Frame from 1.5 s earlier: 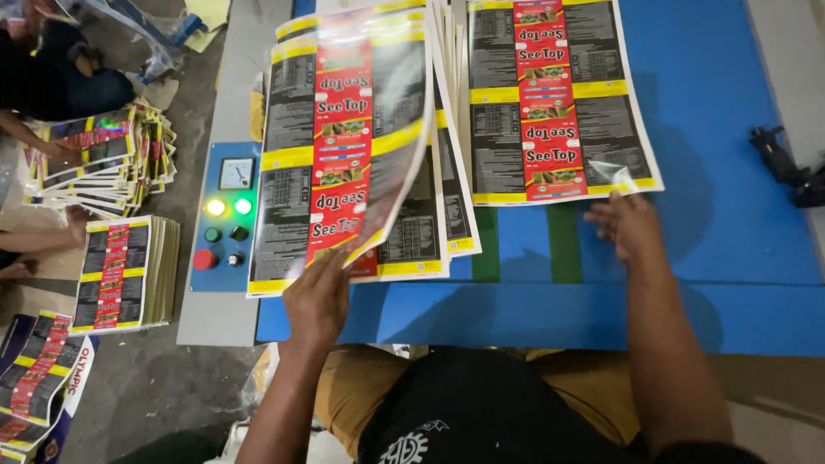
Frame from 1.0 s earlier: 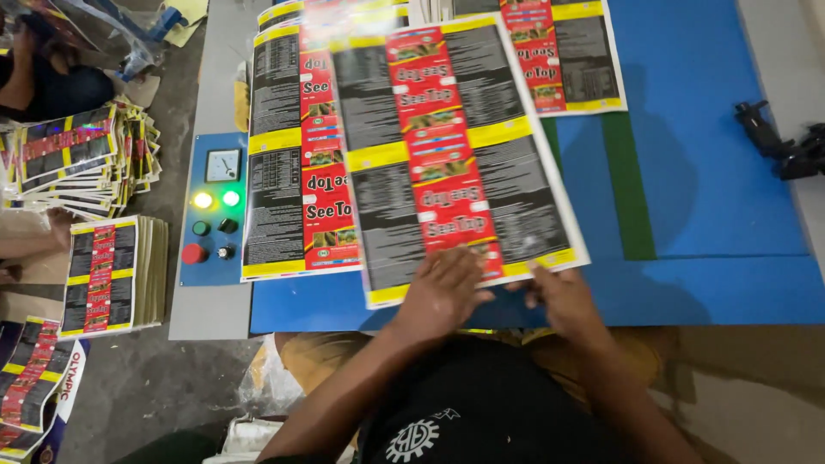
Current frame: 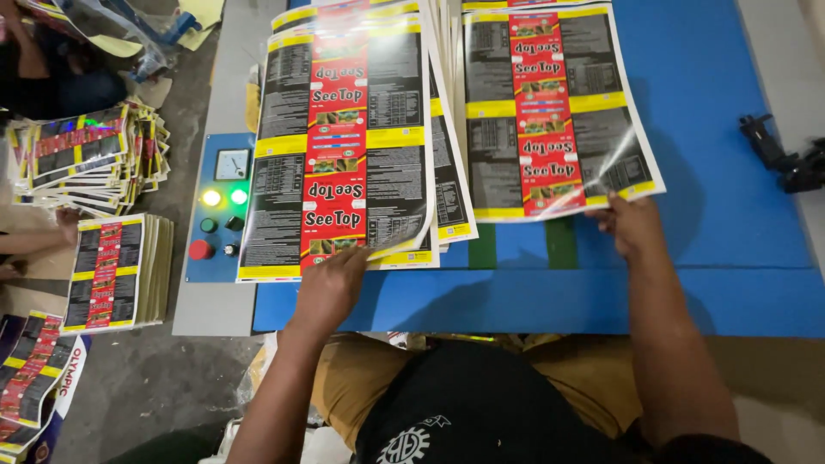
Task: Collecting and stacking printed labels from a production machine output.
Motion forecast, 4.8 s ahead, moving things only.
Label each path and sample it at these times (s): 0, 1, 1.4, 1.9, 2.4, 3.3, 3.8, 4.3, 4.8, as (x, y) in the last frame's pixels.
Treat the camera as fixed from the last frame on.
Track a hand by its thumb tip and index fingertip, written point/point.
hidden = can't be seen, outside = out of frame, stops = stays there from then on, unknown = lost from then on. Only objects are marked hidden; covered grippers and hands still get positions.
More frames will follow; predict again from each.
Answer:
SeeTop printed label sheet: (547, 108) (537, 25) (537, 25) hidden hidden hidden hidden hidden hidden
SeeTop printed label sheet: (338, 140) (543, 162) (550, 162) (554, 70) (554, 70) (554, 70) hidden hidden hidden
SeeTop printed label sheet: hidden (341, 138) (338, 146) (335, 149) (460, 154) (548, 122) (559, 32) stops
SeeTop printed label sheet: hidden hidden hidden hidden (331, 149) (336, 143) (358, 136) (493, 158) (555, 164)
SeeTop printed label sheet: hidden hidden hidden hidden hidden hidden (264, 152) (264, 152) (342, 145)
left hand: (363, 268)/(368, 251) (391, 284)/(375, 244) (360, 266)/(364, 255) (333, 265)/(330, 245) (488, 306)/(485, 274) (370, 275)/(372, 262) (417, 268)/(421, 250) (420, 278)/(410, 250) (367, 268)/(368, 259)
right hand: (610, 193)/(610, 188) (638, 288)/(629, 287) (630, 277)/(624, 274) (608, 211)/(607, 200) (544, 271)/(536, 276) (608, 220)/(604, 212) (542, 247)/(536, 232) (608, 269)/(600, 270) (640, 278)/(634, 276)

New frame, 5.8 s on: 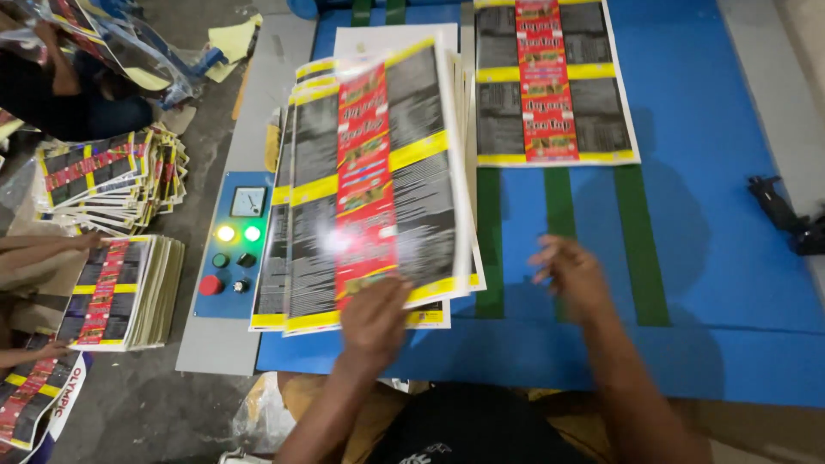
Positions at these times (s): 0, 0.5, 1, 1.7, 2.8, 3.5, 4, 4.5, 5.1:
SeeTop printed label sheet: (367, 174) (535, 183) (551, 152) hidden hidden hidden hidden hidden hidden
SeeTop printed label sheet: (276, 200) (276, 200) (347, 194) (620, 144) (551, 142) (551, 90) (551, 90) hidden hidden
SeeTop printed label sheet: hidden hidden hidden (469, 185) (361, 199) (472, 203) (572, 213) (548, 138) (554, 115)
SeeTop printed label sheet: hidden hidden hidden hidden hidden (349, 188) (365, 194) (361, 207) (439, 200)
left hand: (399, 302)/(406, 283) (436, 319)/(429, 293) (373, 302)/(374, 298) (635, 319)/(653, 292) (362, 328)/(367, 312) (497, 352)/(492, 325) (388, 315)/(386, 299) (394, 335)/(387, 316) (495, 358)/(493, 331)
right hand: (550, 252)/(543, 242) (611, 298)/(605, 296) (605, 236)/(605, 227) (668, 337)/(664, 306) (608, 217)/(612, 209) (539, 319)/(524, 316) (626, 325)/(616, 319) (598, 228)/(592, 222) (528, 318)/(519, 308)

